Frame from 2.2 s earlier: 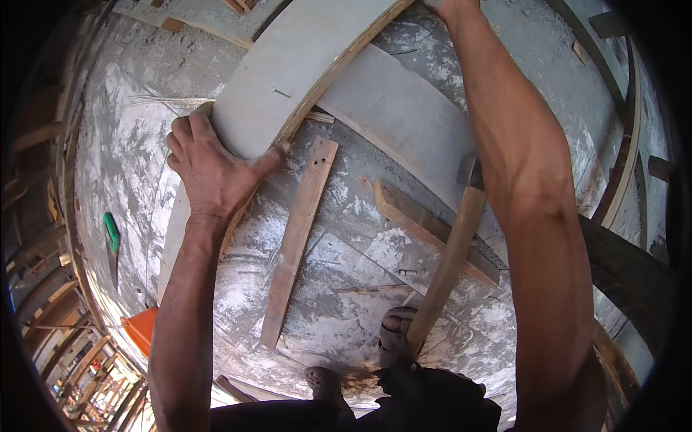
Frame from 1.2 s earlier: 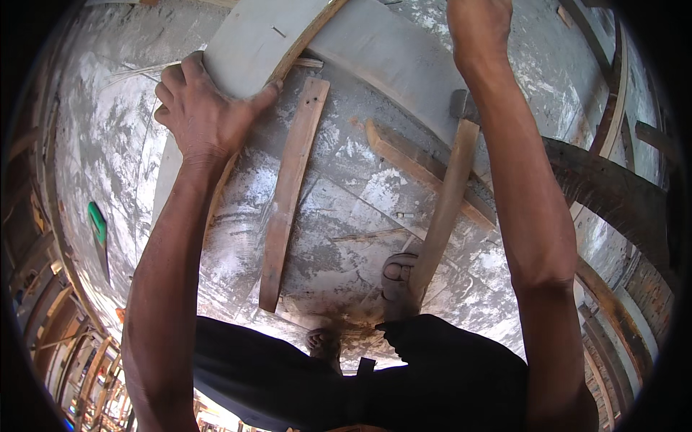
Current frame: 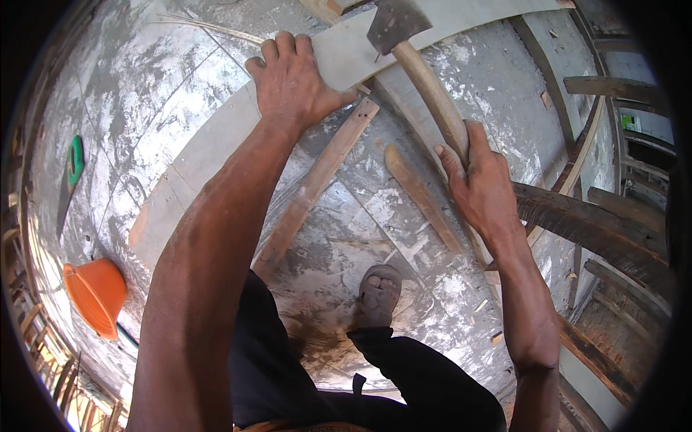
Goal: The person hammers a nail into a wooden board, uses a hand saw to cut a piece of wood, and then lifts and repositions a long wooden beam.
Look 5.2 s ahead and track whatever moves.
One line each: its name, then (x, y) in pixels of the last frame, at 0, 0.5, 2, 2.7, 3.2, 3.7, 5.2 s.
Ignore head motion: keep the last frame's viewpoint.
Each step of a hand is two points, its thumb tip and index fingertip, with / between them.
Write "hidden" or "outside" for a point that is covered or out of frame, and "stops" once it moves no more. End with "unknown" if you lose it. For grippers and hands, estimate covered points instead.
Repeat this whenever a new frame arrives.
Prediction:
long grey wooden board: (330, 63) (331, 61) (364, 56) (335, 80) (335, 80) (335, 80) (342, 68)
hatchet with wooden handle: (430, 92) (441, 85) (416, 259) (438, 238) (438, 238) (438, 238) (404, 254)
handful of small nails: hidden hidden hidden (381, 244) (393, 231) hidden hidden
left hand: (344, 94)/(302, 43) (344, 94)/(301, 45) (374, 109)/(335, 54) (363, 195)/(407, 224) (407, 227)/(410, 224) (328, 200)/(315, 215) (249, 160)/(220, 90)
right hand: (449, 145)/(467, 126) (456, 148)/(473, 129) (415, 297)/(425, 280) (393, 261)/(404, 246) (405, 243)/(405, 238) (396, 251)/(402, 238) (388, 271)/(407, 254)

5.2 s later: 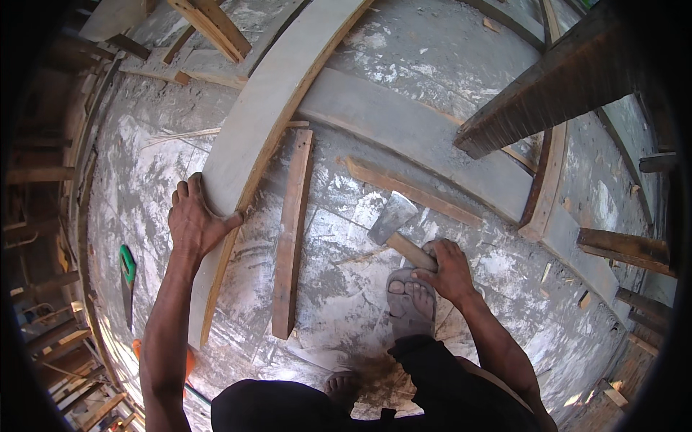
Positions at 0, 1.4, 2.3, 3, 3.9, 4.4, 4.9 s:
hatchet with wooden handle: (411, 251) (407, 258) (410, 248) (421, 267) (419, 237) (380, 156) (308, 114)
left hand: (235, 220)/(195, 178) (356, 275)/(367, 262) (275, 120)/(271, 119) (278, 109)/(274, 106) (284, 106)/(279, 105) (283, 105)/(281, 102) (286, 107)/(285, 106)
right hand: (416, 276)/(429, 250) (359, 293)/(357, 279) (420, 268)/(430, 241) (421, 296)/(422, 277) (422, 275)/(425, 249) (380, 195)/(390, 154) (329, 149)/(320, 99)

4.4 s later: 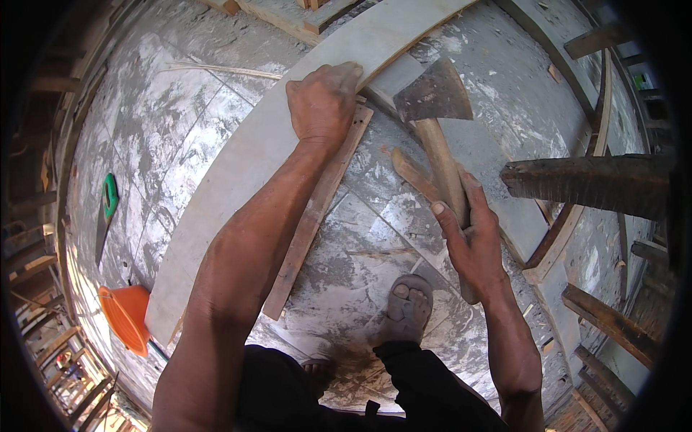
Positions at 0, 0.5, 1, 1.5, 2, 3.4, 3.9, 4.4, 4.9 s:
long grey wooden board: (303, 81) (303, 81) (320, 77) (327, 71) (327, 66) (352, 56) (347, 59) (351, 56) (353, 55)
hatchet with wooden handle: (443, 167) (394, 98) (452, 149) (436, 134) (441, 85) (485, 79) stops
small metal nail: hidden hidden (348, 64) (334, 74) (320, 85) (326, 99) stops
left hand: (354, 74)/(350, 70) (355, 78)/(351, 75) (345, 111)/(292, 61) (326, 112)/(275, 72) (313, 116)/(272, 71) (316, 127)/(276, 82) stops
right hand: (436, 207)/(454, 169) (406, 144)/(417, 90) (440, 164)/(461, 125) (437, 109)/(435, 96) (440, 61)/(433, 62) (443, 14)/(411, 14) (451, 17)/(416, 16) (453, 8)/(428, 5) (462, 6)/(424, 4)

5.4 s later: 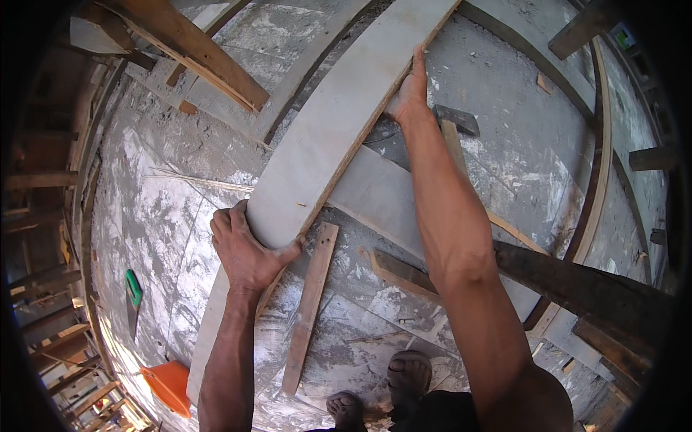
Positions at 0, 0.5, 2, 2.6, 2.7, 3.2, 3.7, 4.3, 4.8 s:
long grey wooden board: (297, 181) (285, 179) (326, 176) (340, 169) (338, 164) (334, 165) (332, 163) (322, 140) (295, 152)
hatchet with wooden handle: (453, 146) (453, 146) (466, 188) (365, 229) (381, 216) (360, 238) (379, 229) (374, 275) (444, 314)
small metal nail: (302, 204) (298, 204) hidden hidden (320, 198) hidden hidden hidden hidden
left hand: (293, 245)/(243, 208) (293, 240)/(242, 201) (316, 226)/(261, 190) (321, 221)/(267, 185) (319, 221)/(264, 186) (324, 223)/(268, 188) (322, 219)/(267, 185) (310, 224)/(259, 187) (275, 270)/(230, 235)
right hand: (422, 43)/(386, 45) (423, 44)/(375, 36) (445, 206)/(463, 193) (386, 270)/(398, 224) (386, 276)/(400, 225) (381, 271)/(387, 228) (377, 270)/(382, 222) (377, 309)/(392, 271) (433, 346)/(451, 315)

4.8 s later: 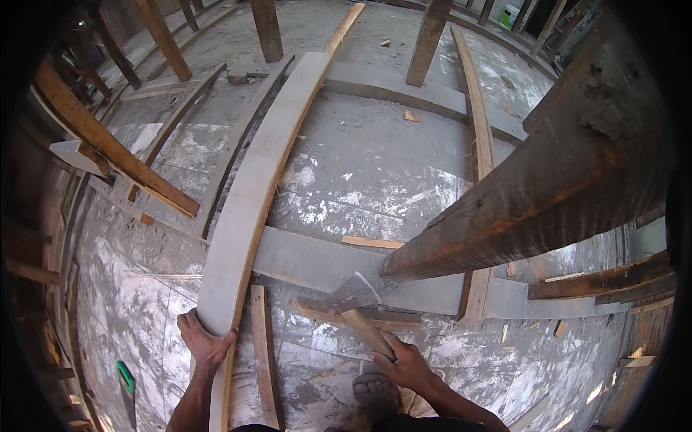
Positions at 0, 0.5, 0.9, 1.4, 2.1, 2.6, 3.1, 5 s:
long grey wooden board: (234, 246) (245, 276) (262, 241) stops
hatchet with wooden handle: (365, 329) (390, 317) (379, 316) (360, 319) (403, 201) (428, 142) (364, 9) (349, 63)
left hand: (232, 333)/(194, 312) (237, 362)/(192, 337) (97, 215)/(68, 235) unknown
right hand: (373, 359)/(381, 331) (388, 342)/(397, 327) (372, 333)/(389, 318) (335, 312)/(352, 316) (388, 195)/(402, 209) (420, 135)/(441, 140) outside/(371, 5) (361, 66)/(357, 63)

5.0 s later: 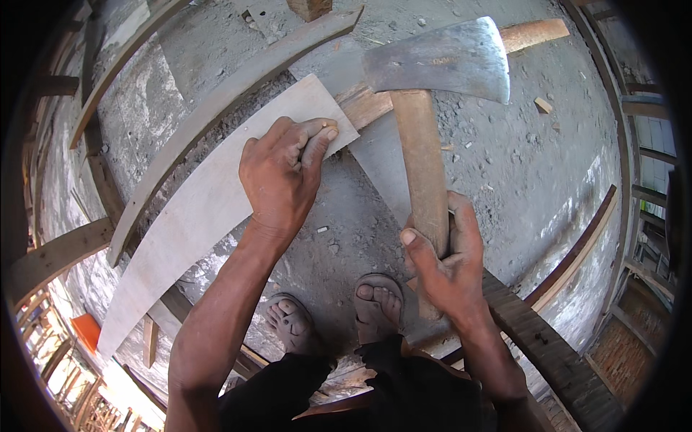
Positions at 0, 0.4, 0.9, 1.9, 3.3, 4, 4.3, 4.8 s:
long grey wooden board: (178, 232) (178, 232) (178, 232) (178, 232) (146, 227) (152, 204) (155, 199) (146, 213)
hatchet with wooden handle: (424, 162) (407, 183) (402, 197) (389, 200) (396, 281) stops
left hand: (327, 135)/(325, 126) (316, 137)/(311, 129) (319, 140)/(316, 131) (329, 154)/(298, 118) (285, 168)/(232, 110) stops
right hand: (409, 236)/(425, 200) (401, 254)/(422, 207) (416, 259)/(434, 210) (405, 250)/(423, 199) (348, 131)/(344, 77) (344, 135)/(336, 86) (346, 135)/(338, 86) (378, 220)/(406, 177)

